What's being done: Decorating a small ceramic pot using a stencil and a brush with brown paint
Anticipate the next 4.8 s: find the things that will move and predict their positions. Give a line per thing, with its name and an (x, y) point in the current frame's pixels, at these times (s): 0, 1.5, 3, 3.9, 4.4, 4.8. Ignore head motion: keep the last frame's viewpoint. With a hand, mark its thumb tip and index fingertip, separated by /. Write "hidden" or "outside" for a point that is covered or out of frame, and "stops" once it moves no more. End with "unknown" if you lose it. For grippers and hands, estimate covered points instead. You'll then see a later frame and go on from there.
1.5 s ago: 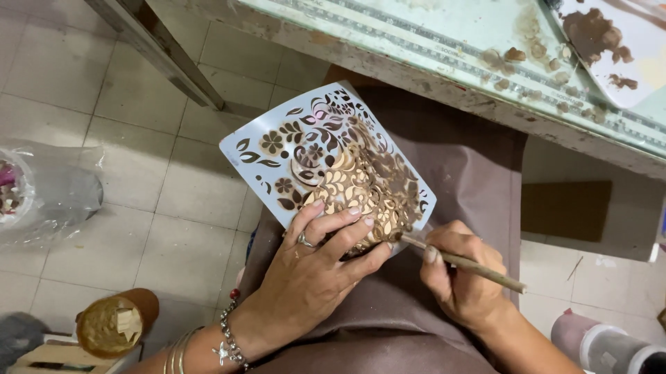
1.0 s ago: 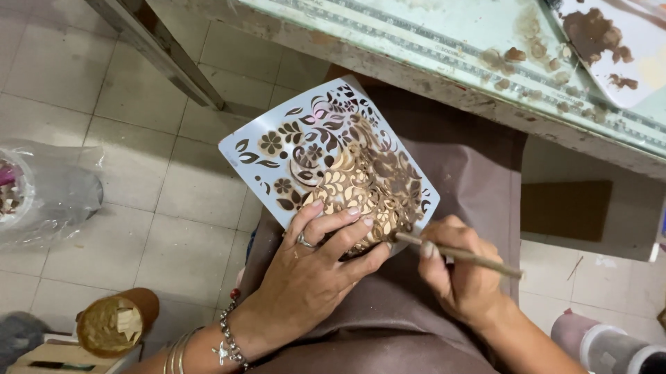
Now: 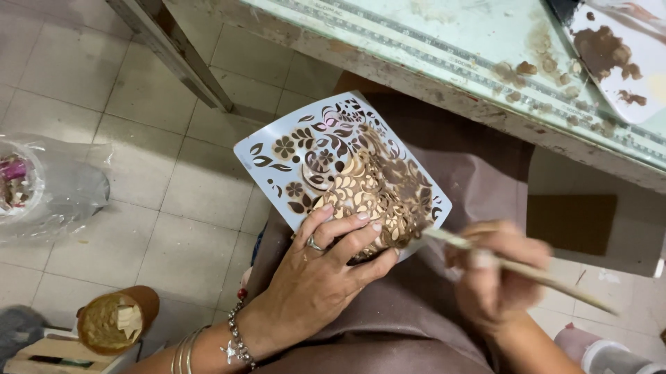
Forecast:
white floral stencil sheet: (343, 177) (370, 179) (363, 187) (369, 178) (363, 180) (358, 178)
wooden-handled stencil brush: (515, 268) (520, 227) (520, 197) (516, 207) (511, 205) (506, 202)
left hand: (375, 260)/(394, 257) (379, 261)/(400, 255) (301, 232)/(279, 172) (317, 231)/(315, 169) (327, 242)/(307, 167) (331, 245)/(307, 165)
right hand: (468, 249)/(483, 248) (457, 231)/(493, 207) (439, 217)/(499, 184) (440, 217)/(501, 193) (436, 216)/(494, 192) (431, 216)/(490, 189)

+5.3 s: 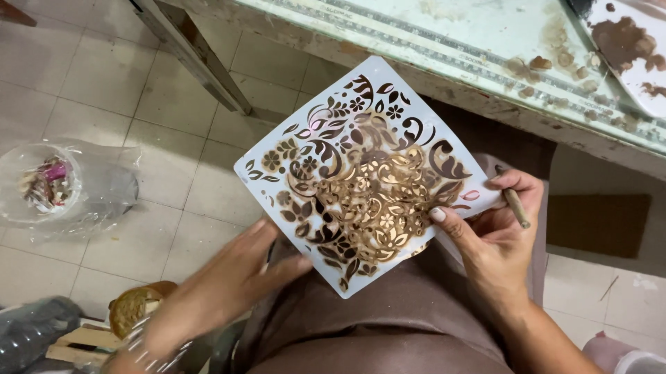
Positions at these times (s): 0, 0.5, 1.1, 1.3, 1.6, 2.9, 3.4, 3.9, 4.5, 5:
white floral stencil sheet: (366, 177) (367, 175) (370, 168) (368, 166) (365, 166) (356, 163) (356, 167) (357, 167) (343, 185) (351, 181)
wooden-handled stencil brush: (512, 197) (512, 200) (507, 199) (505, 199) (509, 209) (450, 280) (444, 281) (442, 287) (501, 261) (643, 47)
left hand: (304, 257)/(303, 233) (382, 296)/(392, 270) (382, 293)/(396, 263) (379, 294)/(397, 262) (377, 292)/(394, 262) (375, 298)/(387, 258) (376, 297)/(383, 258) (381, 297)/(386, 257) (381, 301)/(391, 258) (389, 299)/(398, 257)
right hand: (437, 212)/(496, 186) (437, 214)/(495, 187) (436, 215)/(491, 188) (437, 215)/(491, 187) (476, 210)/(503, 188) (428, 266)/(440, 259) (422, 268)/(430, 256) (417, 275)/(423, 264) (480, 253)/(471, 240) (617, 45)/(615, 48)

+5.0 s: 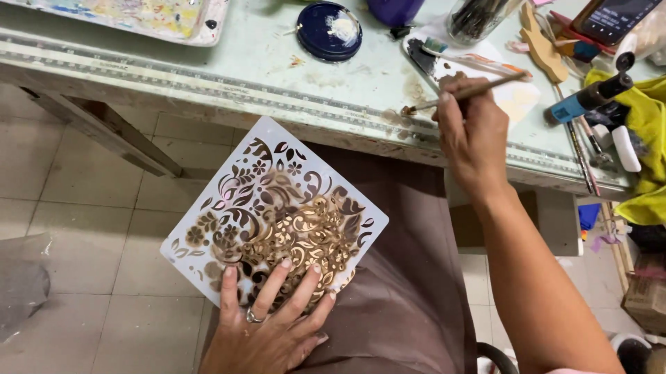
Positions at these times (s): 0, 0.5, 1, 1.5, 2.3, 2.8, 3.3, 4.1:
white floral stencil sheet: (273, 231) (275, 231) (276, 217) stops
wooden-handled stencil brush: (463, 93) (454, 79) (408, 304) (371, 307) (377, 305) (379, 307) (380, 302) (375, 316)
right hand: (447, 94)/(447, 95) (435, 87)/(436, 86) (380, 288)/(375, 286) (344, 290)/(346, 281) (350, 290)/(353, 282) (351, 293)/(354, 285) (353, 290)/(356, 281) (348, 306)/(348, 295)

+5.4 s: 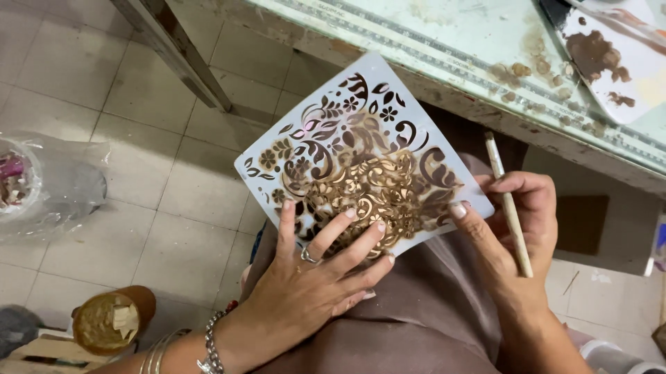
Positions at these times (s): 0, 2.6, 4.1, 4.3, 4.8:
white floral stencil sheet: (360, 175) (645, 196) (591, 191) (571, 190) (524, 187)
wooden-handled stencil brush: (508, 204) hidden hidden hidden outside
small beige ceramic pot with brown floral pattern: (366, 204) (409, 198) (422, 221) (406, 201) (384, 164)
left hand: (367, 296)/(387, 258) (359, 251)/(354, 167) (366, 254)/(365, 221) (369, 258)/(356, 220) (357, 233)/(351, 228)
right hand: (460, 210)/(500, 190) outside outside outside outside

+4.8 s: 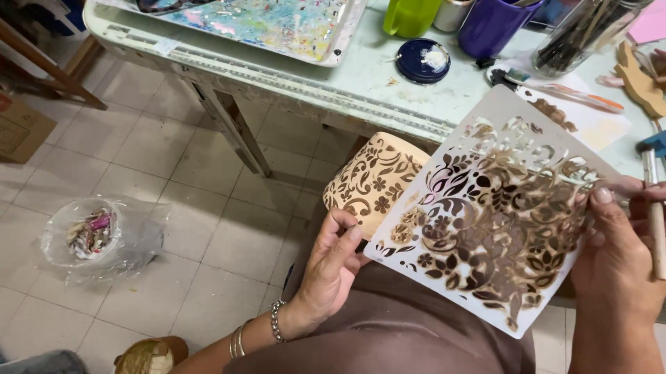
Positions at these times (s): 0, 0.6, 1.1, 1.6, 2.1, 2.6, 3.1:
white floral stencil sheet: (497, 210) (498, 197) (442, 192) (414, 230) (430, 257) (462, 269) (426, 250)
wooden-handled stencil brush: (657, 213) (650, 219) (565, 232) (580, 240) (511, 222) (581, 238) (533, 203)
small beige ceramic pot with brown floral pattern: (375, 185) (348, 170) (315, 153) (332, 162) (383, 167) (407, 184) (399, 185)
left hand: (358, 232)/(355, 232) (376, 256)/(340, 212) (356, 233)/(306, 195) (366, 245)/(329, 218) (397, 258)/(367, 222) (371, 227)/(373, 197) (360, 227)/(369, 205)
right hand: (602, 197)/(644, 192) (603, 200)/(646, 202) (530, 214)/(566, 219) (564, 225)/(578, 221) (462, 234)/(473, 236) (539, 261)/(553, 257) (502, 222)/(513, 222)

